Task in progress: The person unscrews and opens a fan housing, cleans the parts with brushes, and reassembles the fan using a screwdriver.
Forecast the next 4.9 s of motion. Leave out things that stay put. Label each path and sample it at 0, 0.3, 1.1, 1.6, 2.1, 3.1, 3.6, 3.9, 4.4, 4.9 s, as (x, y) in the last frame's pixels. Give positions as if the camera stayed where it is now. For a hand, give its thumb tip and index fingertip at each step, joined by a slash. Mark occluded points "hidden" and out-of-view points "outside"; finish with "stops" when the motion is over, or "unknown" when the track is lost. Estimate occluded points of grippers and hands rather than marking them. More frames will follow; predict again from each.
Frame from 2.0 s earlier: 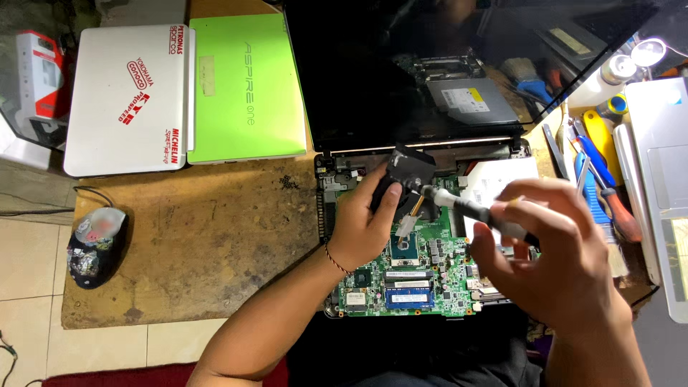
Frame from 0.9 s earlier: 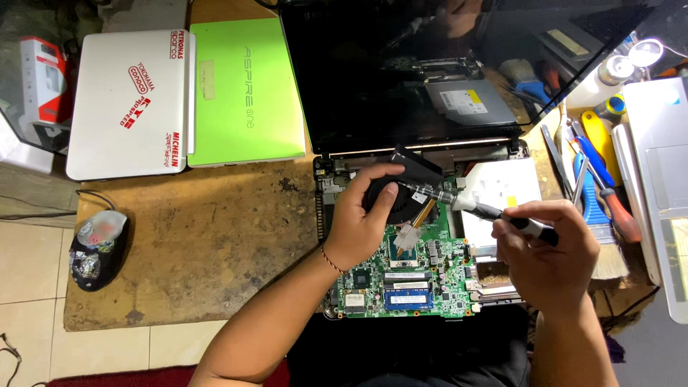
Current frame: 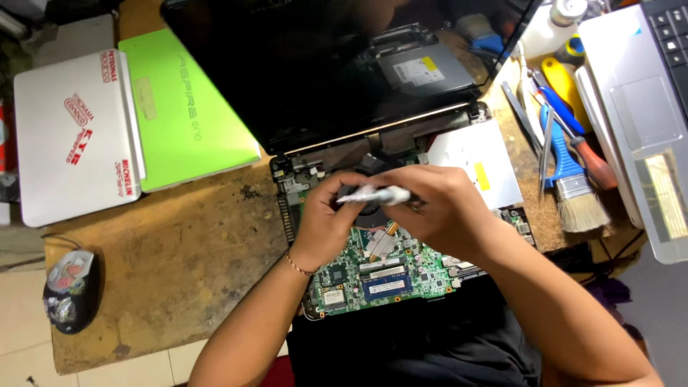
black laptop cooling fan with copper heatsink: (376, 204) (372, 198) (382, 188) (385, 192) (382, 197) (370, 199) (378, 196) (380, 198) (373, 201) (368, 206)
black and silver precision screwdriver: (389, 196) (373, 208) (500, 155) (529, 157) (526, 157) (522, 168) stops
left hand: (361, 186)/(369, 180) (360, 187)/(370, 182) (361, 190)/(353, 161) (369, 190)/(367, 160) (373, 185)/(362, 158) (369, 189)/(348, 144) (376, 184)/(353, 141) (377, 189)/(354, 145) (352, 192)/(354, 161) (328, 176)/(340, 158)
right hand: (383, 195)/(373, 182) (380, 192)/(378, 187) (485, 171)/(492, 166) (528, 165)/(538, 161) (524, 163)/(528, 143) (406, 317)/(430, 318) unknown

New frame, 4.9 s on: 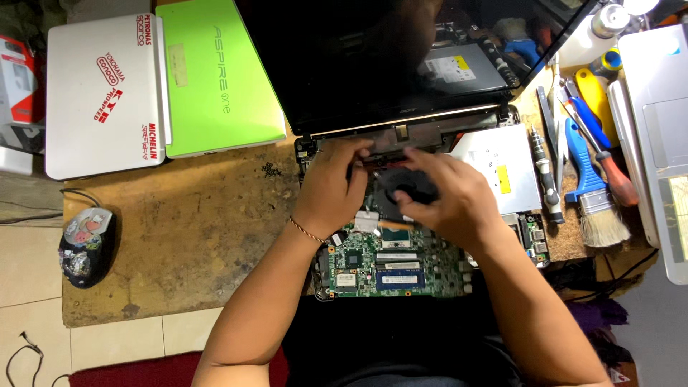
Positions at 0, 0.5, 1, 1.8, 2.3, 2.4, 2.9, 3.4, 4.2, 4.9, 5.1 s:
black laptop cooling fan with copper heatsink: (393, 196) (402, 209) (405, 207) (396, 199) (389, 202) (388, 203) (383, 197) (382, 204) (372, 194) (432, 198) (464, 185)
left hand: (357, 162)/(371, 144) (371, 194)/(370, 187) (390, 180)/(395, 157) (405, 181)/(420, 146) (358, 199)/(400, 139) (354, 198)/(402, 139) (356, 179)/(402, 140) (364, 184)/(390, 159) (302, 142)/(387, 124) (358, 151)/(439, 173) (453, 209)/(451, 154)
right hand: (398, 194)/(404, 150) (404, 194)/(394, 164) (414, 188)/(410, 165) (413, 168)/(411, 160) (408, 169)/(407, 162) (409, 170)/(405, 165) (417, 176)/(411, 177) (406, 187)/(407, 177) (402, 272)/(396, 269) (458, 231)/(463, 210) (491, 223)/(498, 202)

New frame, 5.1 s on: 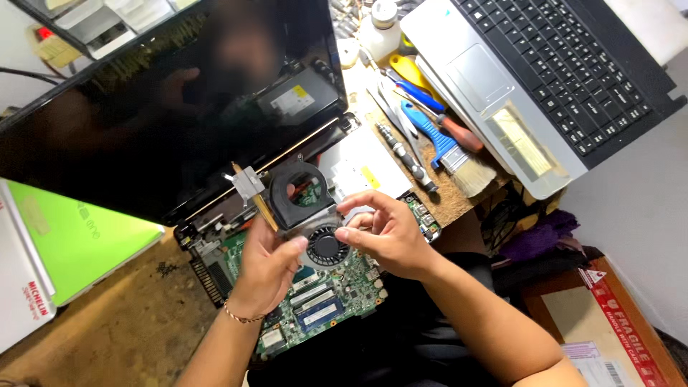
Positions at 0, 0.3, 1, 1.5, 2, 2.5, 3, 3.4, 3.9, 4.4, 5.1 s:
black laptop cooling fan with copper heatsink: (306, 213) (312, 208) (312, 210) (312, 208) (302, 204) (289, 204) (305, 215) (310, 222) (314, 225) (312, 222) (307, 227)
white toothbrush: (387, 99) (386, 93) (413, 38) (414, 45) (425, 54) (398, 61) (353, 208) (347, 190) (354, 214) (362, 212) (371, 211)
left hand: (306, 238)/(290, 188) (312, 233)/(296, 188) (312, 231)/(298, 195) (312, 231)/(298, 194) (304, 223)/(286, 182) (293, 223)/(271, 180) (306, 237)/(293, 194) (310, 243)/(303, 206) (313, 248)/(306, 204) stops
right hand: (339, 235)/(340, 213) (389, 109)/(392, 96) (409, 39)/(421, 35) (410, 61)/(410, 46) (427, 49)/(422, 74) (408, 92)/(401, 84) (374, 222)/(352, 210) (373, 190)/(341, 194) (403, 252)/(351, 216) (400, 240)/(360, 219) (401, 221)/(375, 217)

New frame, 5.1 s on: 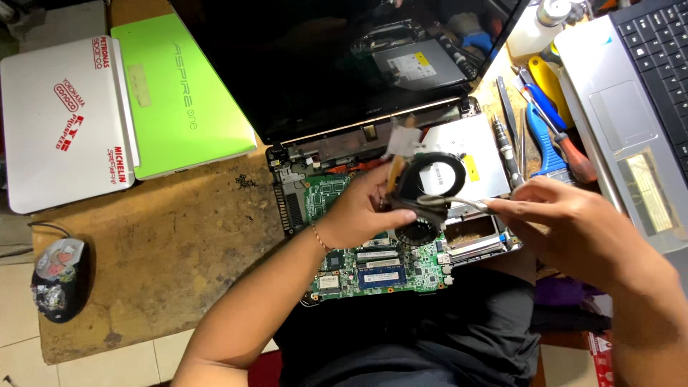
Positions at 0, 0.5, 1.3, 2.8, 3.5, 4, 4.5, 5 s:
black laptop cooling fan with copper heatsink: (423, 193) (419, 180) (411, 178) (393, 158) (392, 157) (414, 178) (418, 192) (419, 208)
white toothbrush: (468, 203) (442, 193) (442, 167) (473, 156) (456, 176) (453, 184) (470, 163) (460, 155)
left hand: (417, 217)/(425, 174) (409, 200)/(411, 160) (404, 192)/(404, 157) (388, 175)/(383, 141) (390, 178)/(384, 145) (403, 197)/(398, 153) (406, 203)/(411, 159) (407, 219)/(418, 171)
right hand: (510, 222)/(487, 209) (480, 236)/(458, 194) (483, 173)/(458, 163) (502, 172)/(487, 156) (485, 196)/(471, 179) (493, 199)/(469, 191) (480, 174)/(511, 154) (494, 153)/(468, 148)

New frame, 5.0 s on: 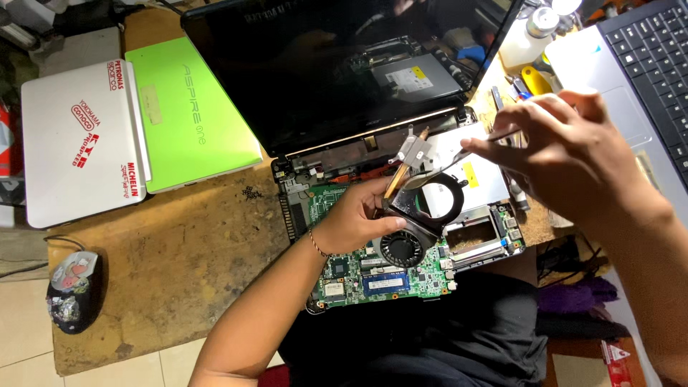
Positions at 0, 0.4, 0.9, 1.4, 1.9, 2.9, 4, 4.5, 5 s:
black laptop cooling fan with copper heatsink: (419, 213) (421, 213) (416, 198) (414, 192) (414, 190) (420, 194) (414, 185) (415, 187) (419, 191)
white toothbrush: (457, 160) (462, 163) (468, 157) (455, 165) (437, 196) (452, 203) (449, 195) (437, 198) (472, 199)
left hand: (408, 224)/(417, 177) (408, 225)/(419, 186) (403, 210)/(404, 166) (403, 205)/(403, 162) (404, 206)/(406, 167) (410, 215)/(414, 165) (403, 205)/(401, 160) (404, 205)/(395, 151) (410, 209)/(405, 159)
right hand: (489, 158)/(464, 154) (501, 160)/(460, 162) (507, 162)/(482, 143) (487, 171)/(463, 158) (482, 214)/(453, 196) (492, 219)/(470, 206) (486, 214)/(469, 201) (473, 220)/(453, 201) (510, 216)/(493, 209)

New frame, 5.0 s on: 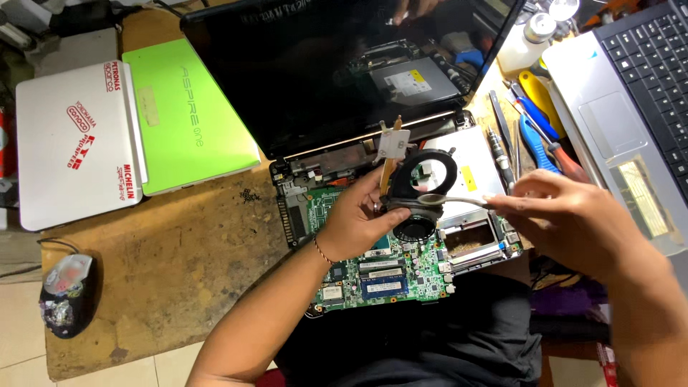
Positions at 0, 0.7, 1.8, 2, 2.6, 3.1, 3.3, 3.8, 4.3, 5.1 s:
black laptop cooling fan with copper heatsink: (417, 192) (400, 175) (400, 173) (399, 172) (399, 173) (402, 178) (403, 177) (405, 177) (398, 174) (402, 183)
white toothbrush: (470, 201) (516, 125) (507, 121) stops
blue-handled paintbrush: (541, 154) (541, 154) (583, 157) (560, 163) (570, 173) (586, 161) (613, 154) (594, 140) (463, 163) (471, 170)
left hand: (408, 211)/(403, 161) (393, 190)/(384, 155) (395, 186)/(386, 158) (394, 185)/(391, 157) (395, 185)/(392, 160) (393, 188)/(388, 156) (398, 188)/(397, 160) (398, 189)/(397, 163) (396, 189)/(392, 165) (400, 195)/(399, 169)
right hand: (508, 217)/(491, 210) (523, 147)/(528, 129) (529, 183)/(555, 173) (527, 193)/(555, 188) (549, 187)/(567, 187) (559, 170)/(571, 172) (581, 156)/(586, 165) (554, 154)/(617, 138) (443, 177)/(458, 153) (421, 177)/(430, 144)

